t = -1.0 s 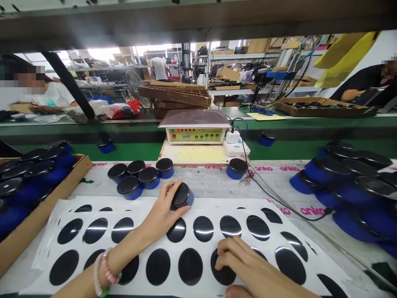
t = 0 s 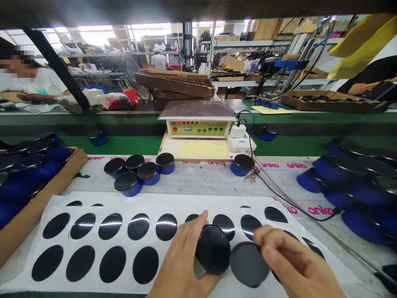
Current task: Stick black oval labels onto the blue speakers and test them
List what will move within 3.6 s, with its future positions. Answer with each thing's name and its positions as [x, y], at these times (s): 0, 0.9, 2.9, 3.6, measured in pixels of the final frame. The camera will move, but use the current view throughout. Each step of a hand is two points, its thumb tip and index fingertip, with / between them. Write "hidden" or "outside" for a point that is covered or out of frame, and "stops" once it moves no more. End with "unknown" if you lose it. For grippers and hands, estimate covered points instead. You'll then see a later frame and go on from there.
blue round speaker: [212, 249] [209, 250] [127, 139] [127, 139]
blue round speaker: [165, 163] [165, 163] [215, 198] [234, 238]
black oval label: [249, 264] [211, 250] hidden hidden
black oval label: [259, 280] [259, 280] [248, 267] [267, 257]
left hand: [213, 263]/[203, 211] [214, 265]/[201, 219] [214, 210]/[217, 181] [237, 264]/[230, 200]
right hand: [256, 240]/[262, 255] [220, 232]/[226, 247] [264, 280]/[238, 257] [285, 240]/[294, 261]

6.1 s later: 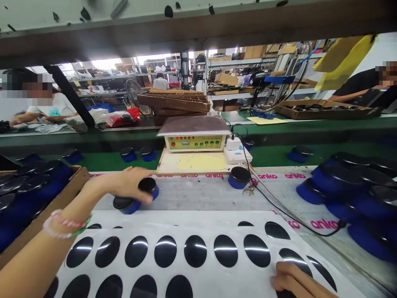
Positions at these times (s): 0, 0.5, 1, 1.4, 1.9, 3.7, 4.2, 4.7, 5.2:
blue round speaker: [148, 188] [230, 284] [227, 275] [227, 273] [226, 273] [123, 163] stops
blue round speaker: [136, 182] [136, 182] [136, 182] [136, 182] [136, 182] hidden [209, 264] [209, 260] [208, 259]
black oval label: hidden outside outside [229, 274] [228, 273] hidden hidden hidden hidden
black oval label: [256, 250] [256, 250] [256, 250] [256, 250] [256, 250] hidden [260, 253] [272, 274] [207, 259]
left hand: [153, 183]/[156, 169] outside/[228, 253] outside/[216, 232] outside/[215, 236] outside/[215, 235] unknown

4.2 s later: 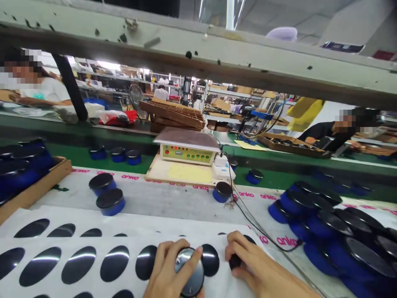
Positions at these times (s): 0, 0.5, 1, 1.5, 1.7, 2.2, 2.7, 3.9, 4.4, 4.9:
blue round speaker: [189, 272] [189, 267] [188, 265] [187, 264] [187, 263] [186, 262] [172, 223] [122, 159] stops
blue round speaker: [110, 202] [110, 202] [110, 202] [110, 202] [110, 202] [110, 202] [110, 202] [174, 270] [178, 268] [179, 267]
black oval label: [236, 261] [245, 277] [189, 265] [189, 264] [188, 264] [188, 264] [174, 222] hidden hidden hidden
black oval label: [210, 260] [210, 260] [210, 260] [210, 260] [210, 260] [210, 260] [209, 261] [211, 267] [204, 277] [183, 269]
left hand: [187, 278]/[205, 253] [193, 289]/[181, 231] [194, 292]/[184, 232] [193, 289]/[185, 233] [194, 289]/[186, 233] [191, 286]/[184, 233] [176, 228]/[182, 199] [176, 272]/[179, 239] [184, 292]/[173, 234] [186, 293]/[176, 237]
right hand: [242, 269]/[227, 264] [245, 265]/[249, 283] [203, 248]/[203, 267] [201, 251]/[202, 267] [200, 252]/[202, 268] [200, 251]/[202, 268] [211, 262]/[209, 257] [214, 270]/[208, 272] [217, 256]/[222, 274] [191, 246]/[196, 266]

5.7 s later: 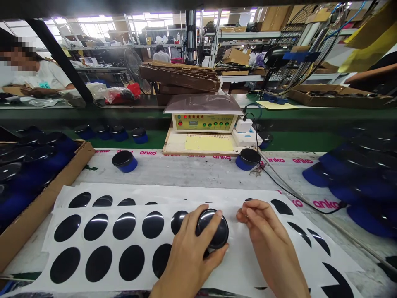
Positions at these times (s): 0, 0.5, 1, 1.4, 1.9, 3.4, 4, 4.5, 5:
blue round speaker: [212, 229] [154, 131] [131, 132] stops
blue round speaker: [124, 161] [124, 161] [122, 158] [171, 208] [210, 240] [215, 237] [158, 131] [144, 130] [144, 130]
blue round speaker: [248, 159] [248, 159] [248, 159] [248, 159] [248, 159] [248, 159] [248, 159] [249, 158] [256, 183]
black oval label: [210, 224] [210, 224] [210, 223] [209, 229] [232, 240] [215, 237] hidden hidden hidden
left hand: [216, 241]/[221, 213] [168, 132]/[163, 122] [140, 164]/[130, 152] [180, 209]/[167, 188] [219, 257]/[202, 207] [215, 252]/[221, 218] [169, 124]/[164, 115] [260, 169]/[256, 147] [267, 197]/[281, 163]
right hand: [247, 206]/[245, 205] [255, 220]/[254, 214] [227, 236]/[214, 238] [218, 236]/[201, 242] [248, 223]/[256, 241] [227, 223]/[231, 220] [342, 230]/[334, 223] unknown

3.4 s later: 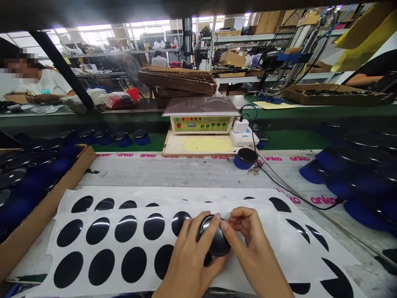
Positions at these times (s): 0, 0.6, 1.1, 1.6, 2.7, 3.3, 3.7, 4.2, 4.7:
blue round speaker: [215, 235] [158, 134] [145, 133] stops
blue round speaker: [246, 158] [246, 158] [247, 157] [253, 181] [210, 169] [210, 169] [209, 169] [239, 219] [233, 221]
black oval label: hidden hidden hidden hidden [194, 254] [194, 265] [229, 246] [275, 219] [243, 220]
left hand: [216, 250]/[220, 216] [169, 126]/[163, 118] [258, 168]/[254, 147] [264, 194]/[276, 161] [208, 178]/[214, 161] [204, 177]/[213, 161] [209, 180]/[213, 161] [242, 237]/[246, 205] [218, 230]/[236, 204]
right hand: [226, 221]/[231, 217] [338, 224]/[331, 218] unknown

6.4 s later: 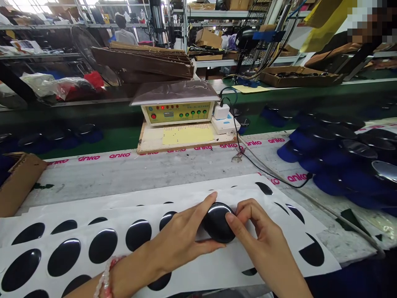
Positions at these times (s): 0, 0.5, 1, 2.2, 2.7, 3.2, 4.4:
blue round speaker: [219, 222] [221, 222] [171, 164] [110, 127] stops
blue round speaker: hidden hidden hidden [238, 110] [243, 112] [228, 124] hidden
blue round speaker: hidden hidden hidden [242, 128] [244, 126] [244, 142] [240, 170]
black oval label: [220, 222] [222, 222] [169, 162] hidden hidden hidden hidden
left hand: [218, 248]/[215, 193] [219, 243]/[221, 198] [173, 171]/[173, 148] unknown
right hand: [230, 212]/[241, 229] [237, 204]/[257, 228] [254, 134]/[255, 129] [233, 113]/[235, 109] [234, 112]/[237, 109] [229, 127]/[226, 120] [238, 150]/[225, 148]

